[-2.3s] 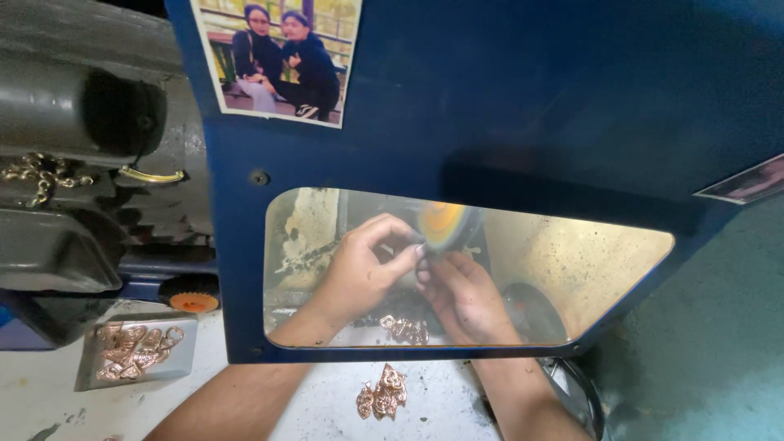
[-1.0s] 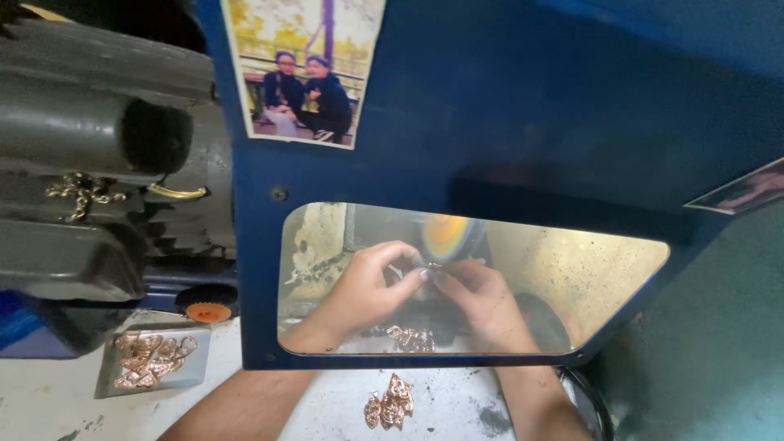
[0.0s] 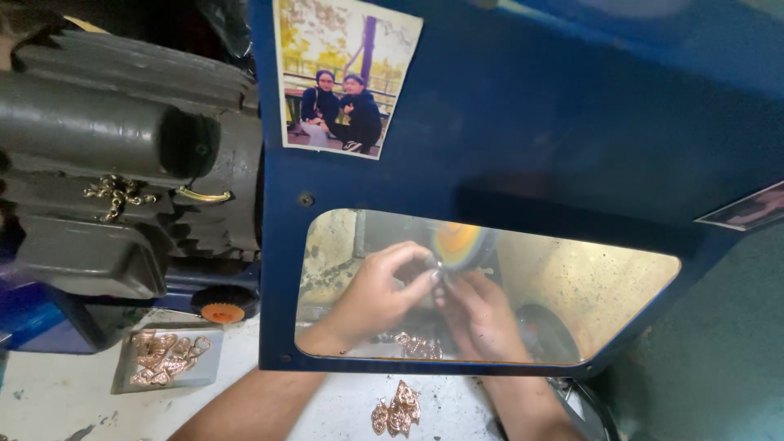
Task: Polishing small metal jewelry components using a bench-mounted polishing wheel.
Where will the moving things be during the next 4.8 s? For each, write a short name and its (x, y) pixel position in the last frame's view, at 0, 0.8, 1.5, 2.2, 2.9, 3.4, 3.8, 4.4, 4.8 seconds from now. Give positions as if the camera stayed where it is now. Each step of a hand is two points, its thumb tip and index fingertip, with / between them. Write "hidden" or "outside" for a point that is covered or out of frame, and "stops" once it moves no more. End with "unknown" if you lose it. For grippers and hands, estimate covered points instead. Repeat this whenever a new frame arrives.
small shiny metal jewelry piece: (439, 268) (440, 272) (441, 269) (438, 270) (442, 271) (441, 271) (439, 268) (442, 271) (445, 283)
right hand: (445, 275)/(441, 284) (438, 279)/(443, 281) (432, 282)/(435, 283) (439, 278)/(440, 280) (441, 283)/(442, 293) (442, 280)/(443, 289) (446, 272)/(438, 271) (446, 275)/(439, 282) (442, 294)/(439, 287)

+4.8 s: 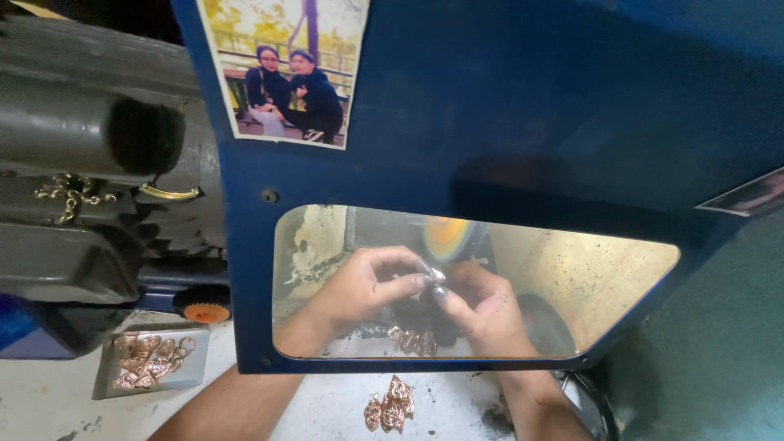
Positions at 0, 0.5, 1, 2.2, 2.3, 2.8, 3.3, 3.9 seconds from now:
small shiny metal jewelry piece: (436, 277) (433, 264) (431, 263) (438, 271) (439, 303) hidden hidden hidden
green polishing compound block: hidden hidden hidden hidden hidden hidden (459, 299) (445, 272)
left hand: (429, 280)/(434, 280) (435, 273)/(436, 263) (428, 267)/(430, 257) (428, 275)/(428, 260) (426, 273)/(424, 263) (412, 263)/(416, 258) (422, 288)/(423, 274) (432, 281)/(430, 267)
right hand: (434, 288)/(431, 280) (434, 268)/(433, 269) (429, 274)/(432, 278) (442, 288)/(451, 276) (444, 306)/(447, 297) (451, 325)/(437, 313) (446, 309)/(462, 277) (437, 278)/(458, 257)

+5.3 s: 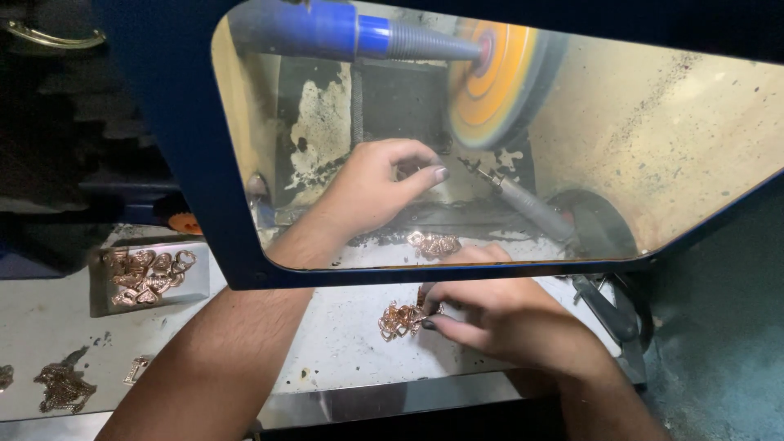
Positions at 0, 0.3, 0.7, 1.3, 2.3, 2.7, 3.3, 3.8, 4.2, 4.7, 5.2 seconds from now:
small shiny metal jewelry piece: (423, 306) (460, 181) (442, 166) (450, 175) (450, 179) (455, 167) (455, 158) (459, 159) (466, 171) (468, 172) (456, 168)
left hand: (442, 173)/(442, 170) (447, 172)/(451, 165) (439, 186)/(441, 156) (447, 174)/(454, 160) (442, 185)/(452, 174) (448, 165)/(446, 150) (454, 152)/(454, 143) (452, 158)/(458, 155) (458, 167)/(461, 165) (467, 176)/(460, 167) (438, 170)/(442, 169)
right hand: (433, 322)/(432, 313) (468, 193)/(459, 180) (450, 176)/(461, 135) (456, 189)/(450, 154) (446, 189)/(449, 178) (456, 162)/(447, 167) (462, 158)/(471, 168) (467, 155)/(472, 169) (469, 164)/(470, 180) (467, 176)/(457, 167) (452, 181)/(456, 167)

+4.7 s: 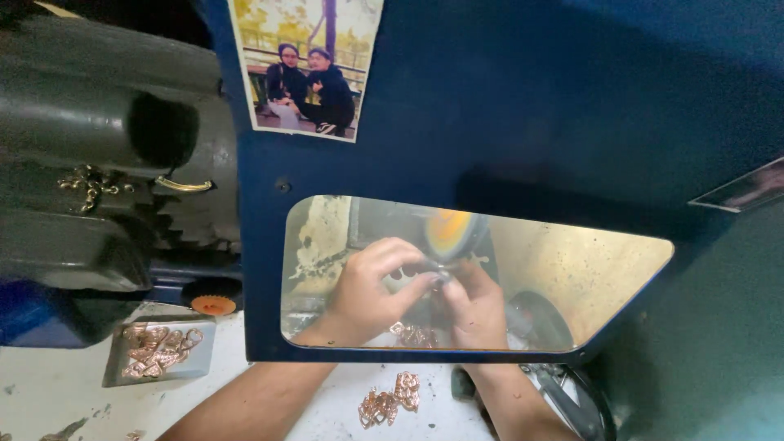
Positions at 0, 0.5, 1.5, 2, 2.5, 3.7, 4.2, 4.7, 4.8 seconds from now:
small shiny metal jewelry piece: (441, 273) (432, 269) (432, 260) (433, 264) (441, 275) (436, 267) (433, 257) (431, 250) (430, 248)
left hand: (438, 277)/(433, 270) (418, 271)/(421, 270) (431, 257)/(429, 255) (431, 265)/(430, 264) (434, 278)/(430, 279) (425, 260)/(428, 252) (424, 253)/(427, 249) (420, 250)/(426, 244) (420, 249)/(426, 243)

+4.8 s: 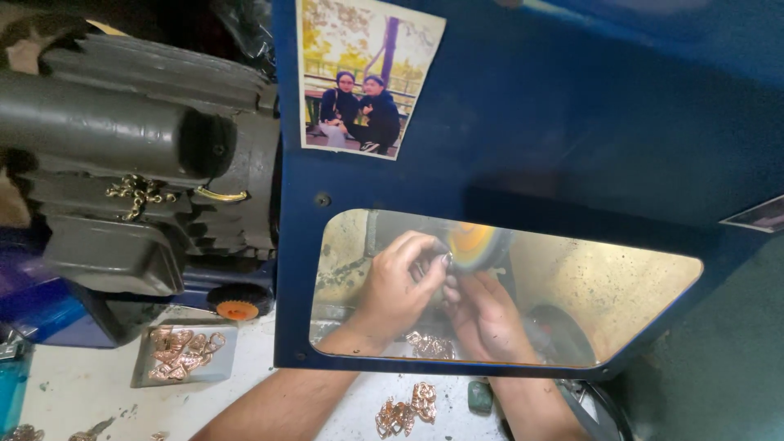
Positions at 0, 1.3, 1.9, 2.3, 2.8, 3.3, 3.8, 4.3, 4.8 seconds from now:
small shiny metal jewelry piece: (448, 258) (452, 276) (454, 276) (450, 268) (455, 277) (447, 260) (450, 272) (445, 257) (447, 264)
left hand: (439, 260)/(445, 254) (449, 280)/(450, 273) (451, 286)/(454, 282) (451, 286)/(452, 285) (450, 287)/(442, 287) (449, 267)/(450, 267) (451, 272)/(447, 266) (447, 264)/(446, 261) (451, 267)/(455, 270)

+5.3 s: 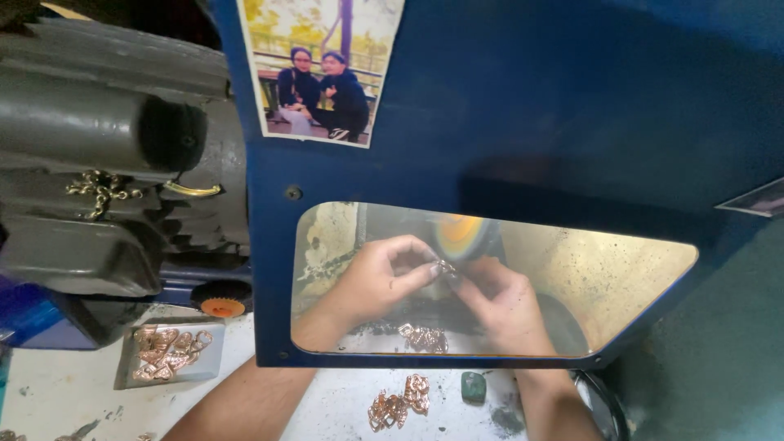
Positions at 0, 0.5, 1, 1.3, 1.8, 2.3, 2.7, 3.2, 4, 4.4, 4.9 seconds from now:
small shiny metal jewelry piece: (446, 267) (438, 254) (438, 252) (439, 251) (448, 274) (435, 246) (438, 273) (436, 268) (444, 259) (441, 255) (437, 250)
left hand: (438, 270)/(441, 260) (440, 261)/(442, 255) (437, 247)/(445, 256) (438, 246)/(448, 253) (442, 279)/(444, 283) (434, 246)/(439, 255) (430, 276)/(426, 286) (426, 272)/(423, 281) (446, 259)/(455, 265) (442, 256)/(450, 259) (434, 251)/(442, 261)
right hand: (445, 280)/(449, 267) (446, 264)/(443, 269) (448, 259)/(440, 266) (450, 260)/(447, 267) (457, 288)/(445, 282) (443, 261)/(429, 262) (453, 287)/(440, 274) (449, 285)/(440, 274) (457, 263)/(462, 277) (455, 260)/(455, 274) (445, 262)/(431, 260)

